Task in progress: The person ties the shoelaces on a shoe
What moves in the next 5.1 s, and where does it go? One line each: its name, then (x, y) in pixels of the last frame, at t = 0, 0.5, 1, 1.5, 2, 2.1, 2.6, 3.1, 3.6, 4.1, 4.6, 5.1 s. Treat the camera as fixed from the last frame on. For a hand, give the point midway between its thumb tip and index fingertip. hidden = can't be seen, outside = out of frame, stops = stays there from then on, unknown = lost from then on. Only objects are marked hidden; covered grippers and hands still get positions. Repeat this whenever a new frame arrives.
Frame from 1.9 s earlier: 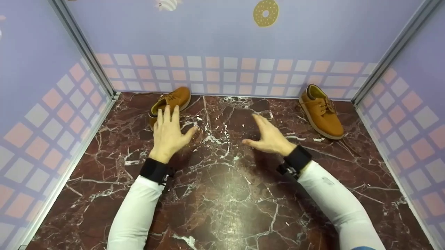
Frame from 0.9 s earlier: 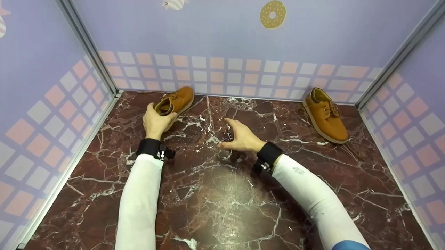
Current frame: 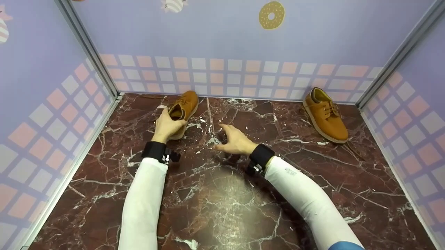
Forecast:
tan leather shoe: (182, 111) (193, 116) (211, 121) (213, 124) (221, 130) (222, 130) (229, 138) (236, 147) (246, 157) (251, 165) stops
brown shoelace: (183, 103) (193, 106) (210, 111) (212, 113) (220, 119) (221, 119) (227, 127) (236, 135) (245, 143) (250, 150) stops
left hand: (174, 112) (188, 119) (207, 122) (206, 119) (215, 128) (217, 129) (222, 133) (230, 142) (239, 153) (246, 162) (249, 155) (246, 146)
right hand: (214, 133) (212, 129) (217, 122) (218, 121) (225, 128) (226, 130) (234, 135) (240, 146) (249, 158) (255, 165) (256, 152) (253, 148)

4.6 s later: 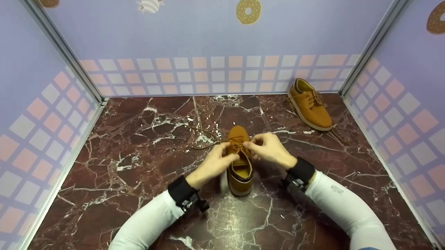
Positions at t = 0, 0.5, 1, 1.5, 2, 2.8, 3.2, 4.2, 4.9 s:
left hand: (237, 149) (234, 141) (232, 133) (232, 126) (236, 125) (245, 131) (242, 133) (241, 127) (238, 125)
right hand: (244, 145) (241, 142) (245, 129) (256, 111) (259, 110) (242, 106) (229, 108) (244, 135) (255, 124)

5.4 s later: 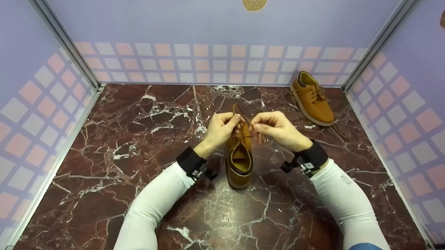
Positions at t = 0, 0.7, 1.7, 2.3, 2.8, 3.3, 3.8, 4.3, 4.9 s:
left hand: (239, 117) (238, 117) (240, 121) (241, 121) (241, 125) (239, 125) (239, 124) (238, 117) (213, 105)
right hand: (250, 128) (238, 133) (241, 139) (244, 133) (240, 140) (238, 138) (241, 130) (259, 99) (271, 94)

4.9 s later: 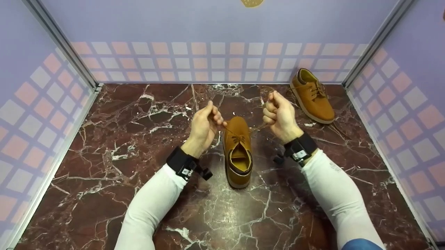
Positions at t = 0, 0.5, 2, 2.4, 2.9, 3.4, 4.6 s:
left hand: (211, 105) (199, 116) (230, 139) (229, 141) (229, 142) (236, 136) (237, 131)
right hand: (270, 93) (277, 112) (248, 137) (248, 138) stops

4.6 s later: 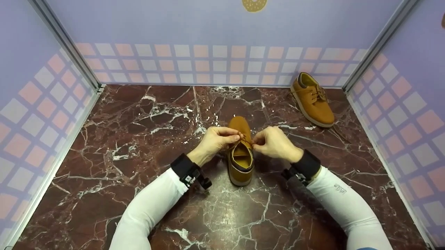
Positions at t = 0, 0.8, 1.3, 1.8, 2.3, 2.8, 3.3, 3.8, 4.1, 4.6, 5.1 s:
brown shoelace: (244, 140) (245, 139) (246, 137) (246, 137) (244, 135) (242, 137) (243, 137) (243, 136) (242, 136) (239, 137) (234, 139)
left hand: (238, 133) (240, 132) (239, 132) (239, 132) (239, 131) (238, 131) (237, 132) (238, 131) (238, 131) (238, 130) (216, 147)
right hand: (250, 144) (251, 143) (257, 129) (261, 118) (239, 94) (210, 109) (214, 113) (236, 125) (236, 129) stops

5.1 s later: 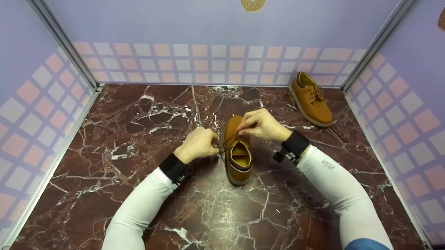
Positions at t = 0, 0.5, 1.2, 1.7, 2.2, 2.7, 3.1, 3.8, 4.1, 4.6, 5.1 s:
brown shoelace: (233, 138) (234, 136) (234, 133) (234, 133) (237, 134) (240, 133) (242, 134) (240, 139) stops
left hand: (215, 146) (209, 139) (219, 118) (224, 116) (227, 118) (230, 121) (235, 121) (235, 135) (231, 140) (237, 133) (237, 132)

